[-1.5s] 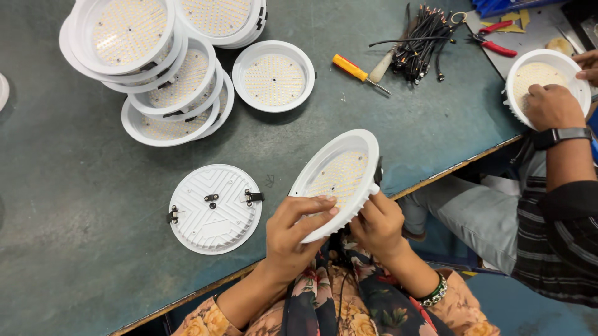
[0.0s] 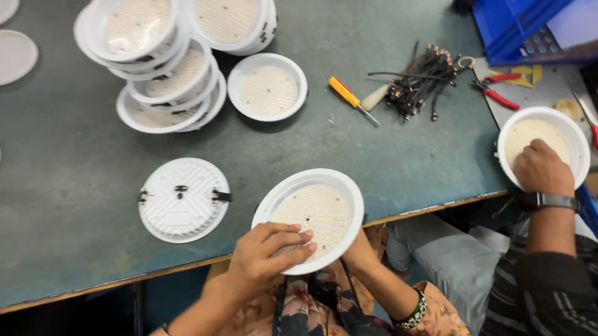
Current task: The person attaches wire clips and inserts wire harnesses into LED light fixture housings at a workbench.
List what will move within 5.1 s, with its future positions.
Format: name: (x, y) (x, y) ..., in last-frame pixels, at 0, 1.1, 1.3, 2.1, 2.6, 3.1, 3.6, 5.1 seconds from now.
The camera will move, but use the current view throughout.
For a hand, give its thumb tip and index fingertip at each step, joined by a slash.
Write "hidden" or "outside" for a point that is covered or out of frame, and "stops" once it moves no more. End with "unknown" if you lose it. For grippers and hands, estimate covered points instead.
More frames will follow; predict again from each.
white round LED light housing: (308, 220) (262, 213) (271, 208) (291, 210) (281, 194) (285, 204) (283, 165) (285, 169)
short black wire harness: (349, 277) hidden hidden hidden (314, 272) hidden hidden (318, 205)
left hand: (303, 265)/(313, 252) (246, 252)/(249, 234) (255, 250)/(258, 232) (270, 246)/(275, 234) (269, 233)/(271, 217) (267, 237)/(268, 225) (270, 196)/(284, 183) (278, 194)/(286, 187)
right hand: (328, 231)/(322, 214) (285, 235)/(284, 218) (296, 231)/(295, 219) (313, 208)/(298, 200) (301, 220)/(297, 203) (308, 220)/(306, 203) (298, 177)/(302, 163) (335, 48)/(340, 43)

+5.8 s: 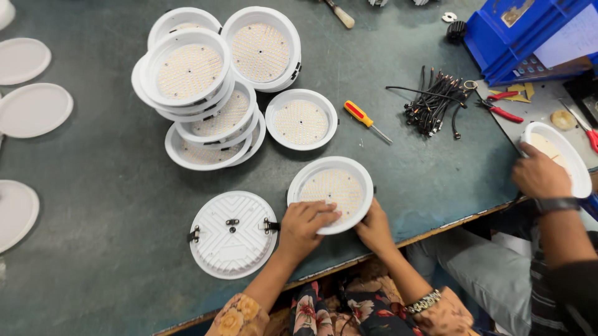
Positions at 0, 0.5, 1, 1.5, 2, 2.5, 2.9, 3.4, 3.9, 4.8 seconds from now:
white round LED light housing: (330, 194) (328, 196) (343, 255) (363, 247) (365, 218) (375, 244) (375, 275) (382, 272) stops
left hand: (327, 224)/(338, 214) (328, 232)/(339, 221) (348, 297)/(356, 289) (350, 302)/(363, 292) (359, 279)/(357, 267) (366, 303)/(372, 290) (362, 318)/(371, 315) (360, 309)/(369, 308) (363, 316)/(369, 314) (366, 313)/(371, 314)
right hand: (350, 218)/(351, 199) (340, 207)/(339, 199) (355, 268)/(354, 252) (379, 256)/(364, 240) (380, 229)/(378, 209) (378, 260)/(380, 244) (388, 272)/(378, 265) (398, 282)/(387, 274) stops

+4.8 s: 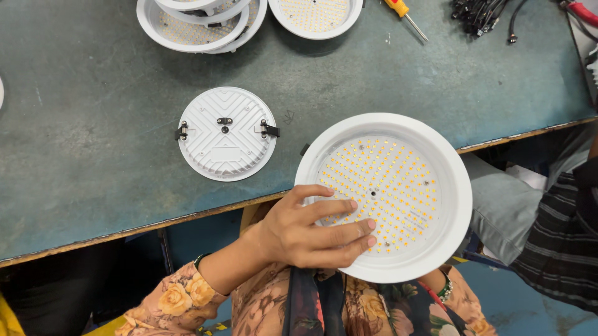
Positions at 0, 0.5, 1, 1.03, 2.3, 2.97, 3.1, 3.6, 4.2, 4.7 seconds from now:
white round LED light housing: (383, 197) (389, 198) (399, 189) (399, 189) (394, 197) (384, 193) (388, 196) (383, 193) (383, 182) (384, 177)
left hand: (357, 239)/(364, 242) (358, 244)/(370, 242) (364, 234)/(376, 231) (363, 233)/(375, 231) (364, 235)/(374, 235) (355, 230)/(368, 232) (355, 234)/(367, 235) (358, 231)/(362, 232) (364, 223)/(378, 219) (370, 227)/(386, 218)
right hand: (398, 206)/(382, 195) (398, 204)/(380, 193) (413, 203)/(393, 191) (414, 203)/(394, 191) (413, 203)/(388, 190) (411, 203)/(384, 190) (413, 200)/(386, 186) (415, 198)/(386, 185) (403, 196)/(371, 179) (439, 198)/(410, 162)

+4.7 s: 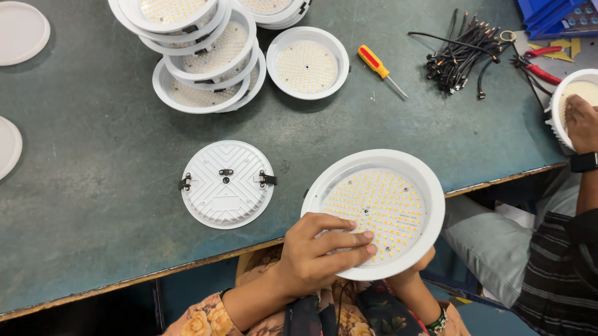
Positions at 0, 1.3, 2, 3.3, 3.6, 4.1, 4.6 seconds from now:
white round LED light housing: (373, 214) (366, 202) (358, 212) (353, 217) (366, 213) (357, 214) (362, 217)
left hand: (360, 259)/(373, 248) (361, 250)/(372, 241) (351, 260)/(361, 255) (331, 260)/(346, 253) (343, 256)/(357, 254) (338, 251)/(352, 249) (338, 258)/(345, 257)
right hand: (426, 233)/(398, 201) (379, 216)/(387, 194) (379, 201)/(354, 191) unknown

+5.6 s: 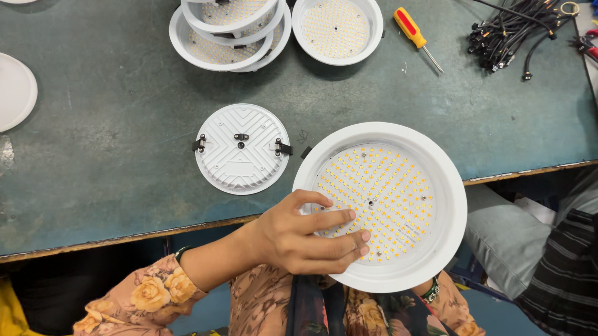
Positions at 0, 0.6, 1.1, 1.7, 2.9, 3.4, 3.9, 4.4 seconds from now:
white round LED light housing: (379, 206) (381, 203) (378, 201) (383, 197) (366, 164) (362, 163) stops
left hand: (352, 249)/(348, 250) (348, 245)/(346, 247) (348, 245)/(348, 247) (354, 235)/(366, 238) (357, 168)/(359, 160) (350, 166)/(346, 161) stops

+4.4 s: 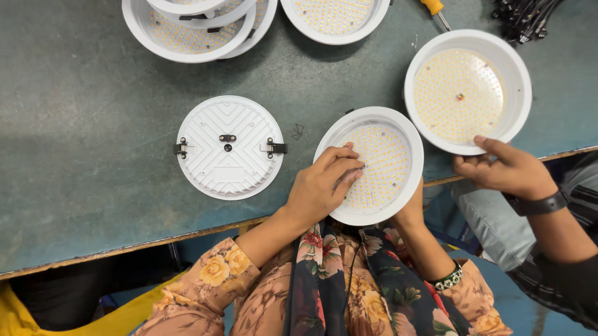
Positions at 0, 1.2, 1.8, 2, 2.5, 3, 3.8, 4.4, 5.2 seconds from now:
white round LED light housing: (368, 166) (357, 157) (354, 153) (355, 153) (353, 149) (367, 129) (337, 118) stops
short black wire harness: hidden hidden hidden hidden hidden hidden (409, 184) (399, 202) (402, 205)
left hand: (359, 174)/(359, 165) (338, 157)/(336, 144) (343, 159)/(346, 155) (349, 151)/(349, 147) (342, 135)/(334, 127) (348, 176)/(364, 160) (365, 183)/(360, 167) (395, 177)/(391, 167) (385, 185)/(377, 182)
right hand: (381, 175)/(387, 158) (381, 170)/(390, 145) (381, 166)/(393, 143) (382, 166)/(393, 143) (380, 164)/(386, 139) (371, 165)/(359, 161) (415, 190)/(393, 186) (407, 191)/(383, 197) (386, 186)/(392, 175)

